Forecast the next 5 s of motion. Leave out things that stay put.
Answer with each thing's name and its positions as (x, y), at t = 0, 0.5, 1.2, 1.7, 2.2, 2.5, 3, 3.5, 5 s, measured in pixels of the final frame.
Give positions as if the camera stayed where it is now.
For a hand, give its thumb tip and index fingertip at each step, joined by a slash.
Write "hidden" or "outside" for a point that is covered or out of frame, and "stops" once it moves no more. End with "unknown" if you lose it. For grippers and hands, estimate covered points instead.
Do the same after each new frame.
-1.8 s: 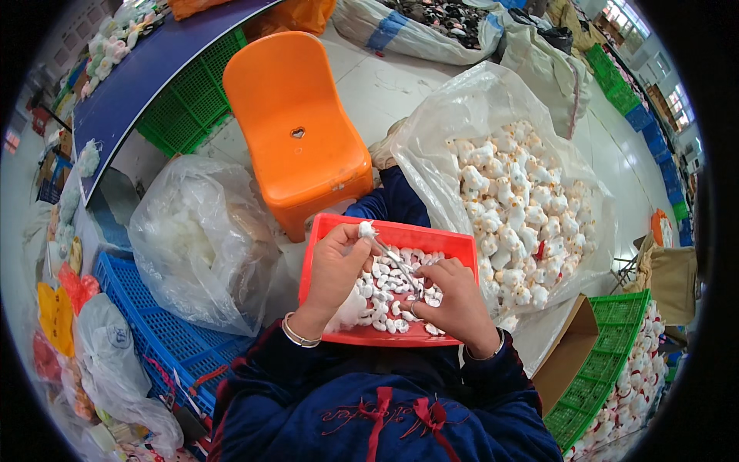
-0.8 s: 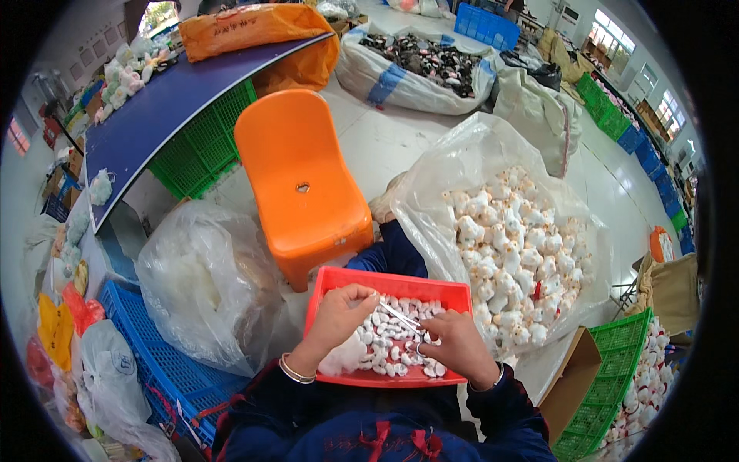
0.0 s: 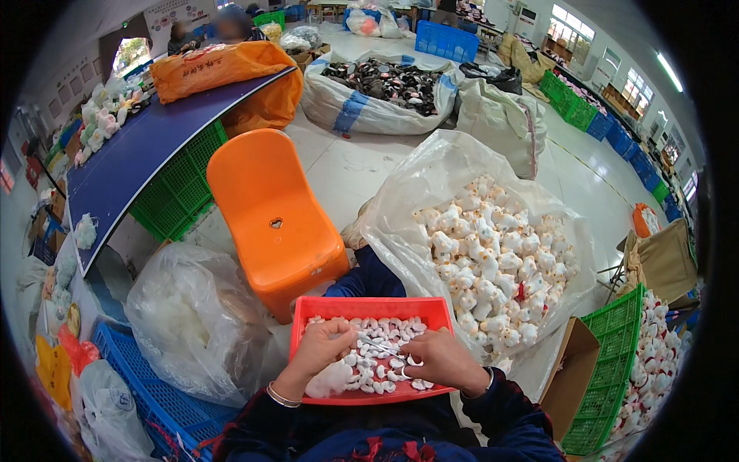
metal forceps: (387, 348) (390, 323) (389, 338) (397, 329) (400, 323) (396, 325) (392, 337) (394, 338) (423, 369)
wad of white stuffing: (330, 378) (312, 355) (312, 355) (312, 355) (312, 355) (312, 355) (325, 378) (329, 379) (346, 372)
small white plush piece: (354, 329) (376, 344) (380, 342) (380, 346) (378, 349) (376, 359) hidden hidden hidden
left hand: (355, 335)/(357, 338) (370, 344)/(374, 344) (376, 343)/(379, 339) (374, 346)/(376, 345) (373, 353)/(375, 352) (370, 358)/(373, 355) (344, 357)/(336, 346) (336, 362)/(340, 360) (354, 379)/(354, 367)
right hand: (406, 371)/(405, 357) (380, 353)/(382, 341) (382, 347)/(385, 337) (382, 350)/(383, 344) (381, 351)/(381, 346) (381, 362)/(380, 353) (402, 366)/(403, 347) (402, 367)/(406, 352) (454, 365)/(455, 351)

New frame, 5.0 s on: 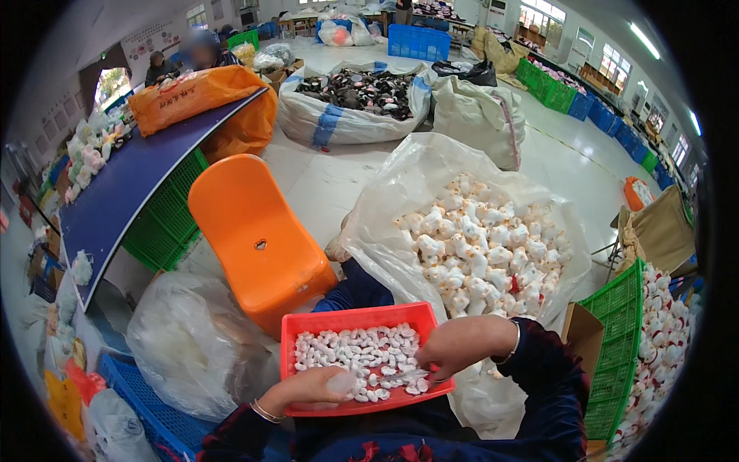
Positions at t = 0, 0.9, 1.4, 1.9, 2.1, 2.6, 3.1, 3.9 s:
metal forceps: (404, 375) (686, 229) (352, 350) (339, 365) (384, 375) (406, 353) (424, 332) (406, 355)
wad of white stuffing: (337, 385) (321, 378) (329, 359) (319, 363) (320, 377) (320, 384) (314, 386) (323, 382)
left hand: (346, 391)/(345, 379) (333, 361)/(334, 354) (325, 340)/(329, 334) (326, 354)/(331, 340) (310, 356)/(310, 349) (312, 351)/(321, 360) (315, 363)/(323, 366) (339, 361)/(344, 347)
right hand: (434, 369)/(435, 354) (684, 223)/(675, 205) (342, 377)/(335, 356) (338, 386)/(333, 365) (381, 387)/(382, 366) (423, 361)/(427, 360) (453, 342)/(447, 329) (433, 366)/(421, 355)

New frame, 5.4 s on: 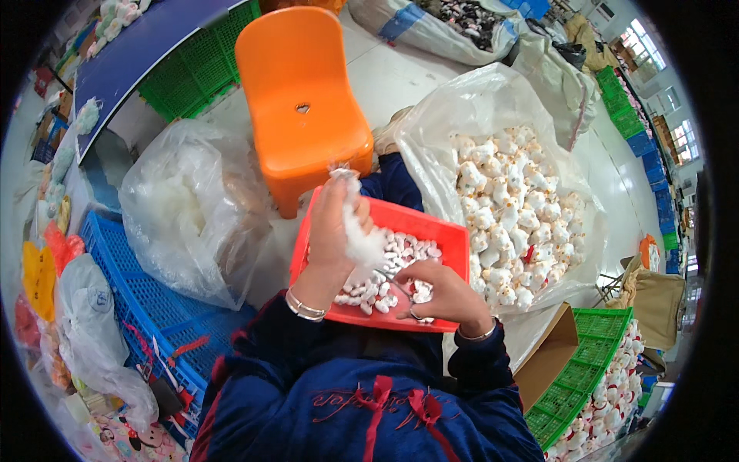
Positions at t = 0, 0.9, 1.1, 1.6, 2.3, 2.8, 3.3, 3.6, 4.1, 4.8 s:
metal forceps: (395, 285) (451, 237) (419, 246) (414, 251) (468, 220) (456, 223) (464, 226) (456, 227) (409, 261) (412, 259)
wad of white stuffing: (360, 237) (369, 254) (386, 272) (381, 270) (374, 282) (379, 276) (343, 295) (363, 291) (359, 279) (359, 278)
small white plush piece: hidden hidden (406, 272) (406, 267) (418, 242) (408, 247) (414, 244) (407, 246) (387, 231) (394, 231)
left hand: (331, 181)/(345, 184) (385, 254)/(383, 247) (399, 277)/(399, 268) (394, 269)/(399, 258) (411, 256)/(412, 235) (399, 237)/(412, 229) (377, 258)/(383, 269) (395, 236)/(405, 244) (385, 227)/(385, 231) (387, 229)/(388, 232)
right hand: (400, 317)/(398, 279) (426, 273)/(430, 257) (409, 271)/(413, 258) (409, 271)/(410, 263) (429, 249)/(432, 242) (416, 254)/(420, 245) (423, 254)/(426, 244) (416, 255)/(419, 244) (422, 298)/(425, 274) (419, 297)/(427, 275)

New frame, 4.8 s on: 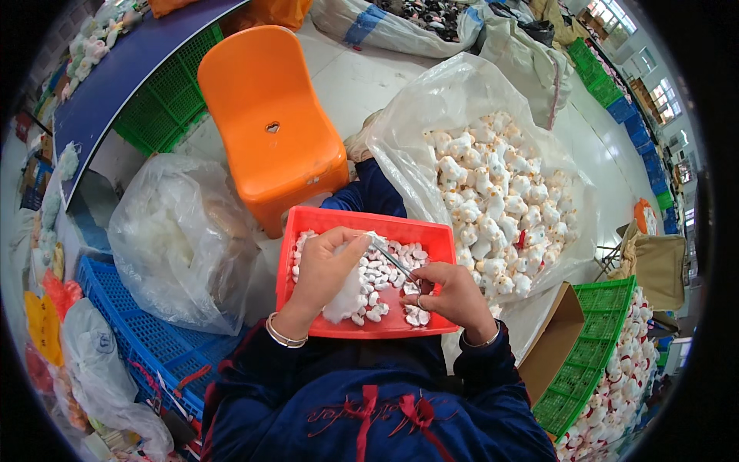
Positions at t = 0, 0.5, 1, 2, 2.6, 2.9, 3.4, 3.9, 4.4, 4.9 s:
metal forceps: (397, 264) (392, 269) (386, 273) (388, 302) (405, 299) (403, 303) (407, 302) (424, 294) (426, 290) (418, 284)
wad of white stuffing: (344, 291) (336, 296) (335, 296) (308, 310) (325, 318) (322, 319) (328, 313) (344, 312) (335, 311) (335, 312)
small white plush piece: (373, 240) (370, 249) (362, 250) (356, 292) (375, 289) (370, 293) (376, 288) (389, 282) (378, 277) (381, 277)
left hand: (366, 239)/(368, 242) (365, 250)/(365, 256) (359, 250)/(360, 251) (353, 289)/(354, 285) (373, 291)/(377, 289) (364, 296)/(368, 291) (363, 287)/(367, 286) (380, 285)/(389, 277) (366, 278)/(366, 282) (378, 265)/(374, 279)
right hand: (408, 301)/(415, 279) (406, 300)/(409, 279) (398, 317)/(405, 289) (400, 336)/(395, 304) (413, 327)/(418, 308) (421, 330)/(430, 313) (427, 326)/(440, 311) (443, 316)/(455, 305) (448, 313)/(460, 303) (453, 296)/(459, 284)

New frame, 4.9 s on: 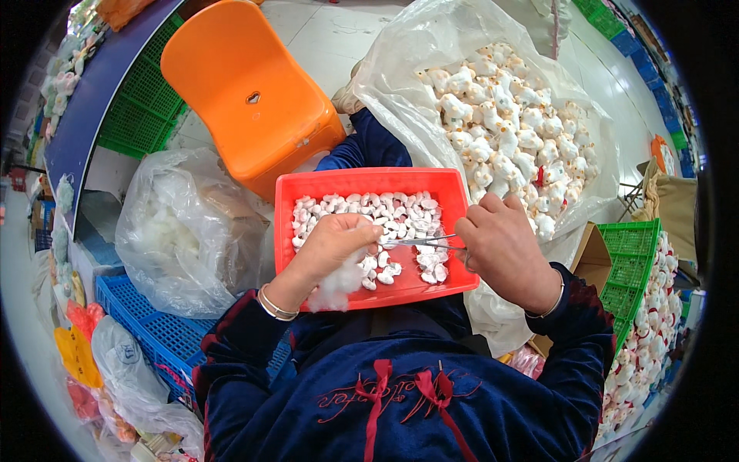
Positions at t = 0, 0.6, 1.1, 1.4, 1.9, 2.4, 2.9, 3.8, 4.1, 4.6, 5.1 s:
metal forceps: (425, 241) (416, 252) (414, 250) (411, 250) (415, 252) (408, 249) (421, 257) (415, 268) (417, 273) (415, 282) (411, 292)
wad of white stuffing: (338, 283) (347, 273) (347, 275) (348, 276) (350, 275) (351, 277) (337, 278) (331, 287) (334, 289) (328, 299) (340, 304)
small white plush piece: (383, 238) (382, 226) (379, 221) (379, 221) (380, 222) (380, 222) (384, 237) (379, 260) (383, 264) hidden hidden
left hand: (378, 226)/(376, 241) (366, 215)/(374, 218) (367, 215)/(378, 218) (369, 218)/(380, 220) (370, 217)/(378, 222) (373, 222)/(379, 225) (374, 237)/(379, 238) (368, 257)/(372, 257) (380, 265)/(393, 252) (373, 279)/(369, 277) (375, 294)/(374, 291)
right hand: (466, 252)/(471, 238) (426, 292)/(443, 268) (424, 290)/(442, 270) (422, 290)/(440, 271) (419, 290)/(436, 272) (412, 290)/(427, 269) (429, 299)/(435, 274) (428, 304)/(431, 279) (432, 307)/(441, 288) (430, 314)/(443, 300) (426, 320)/(442, 307)

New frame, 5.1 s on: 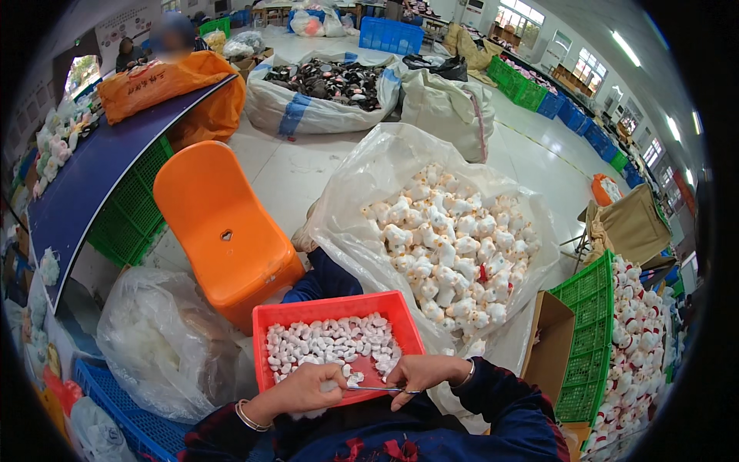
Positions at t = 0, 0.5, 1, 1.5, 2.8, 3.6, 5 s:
metal forceps: (374, 389) (373, 383) (372, 389) (372, 401) (388, 391) (389, 384) (368, 356)
wad of white stuffing: (314, 403) (311, 399) (307, 401) (304, 403) (303, 408) (317, 402) (316, 365)
small white plush piece: hidden hidden hidden hidden hidden (351, 382) (331, 326)
left hand: (342, 392)/(341, 391) (336, 386)/(336, 380) (336, 390)/(334, 382) (326, 402)/(328, 395) (326, 387)/(335, 379) (341, 385)/(341, 378) (328, 330)/(326, 328)
right hand: (391, 408)/(404, 397) (387, 406)/(401, 397) (384, 411)/(395, 407) (389, 422)/(402, 415) (403, 409)/(419, 397) (399, 403)/(412, 394) (365, 389)/(370, 374)

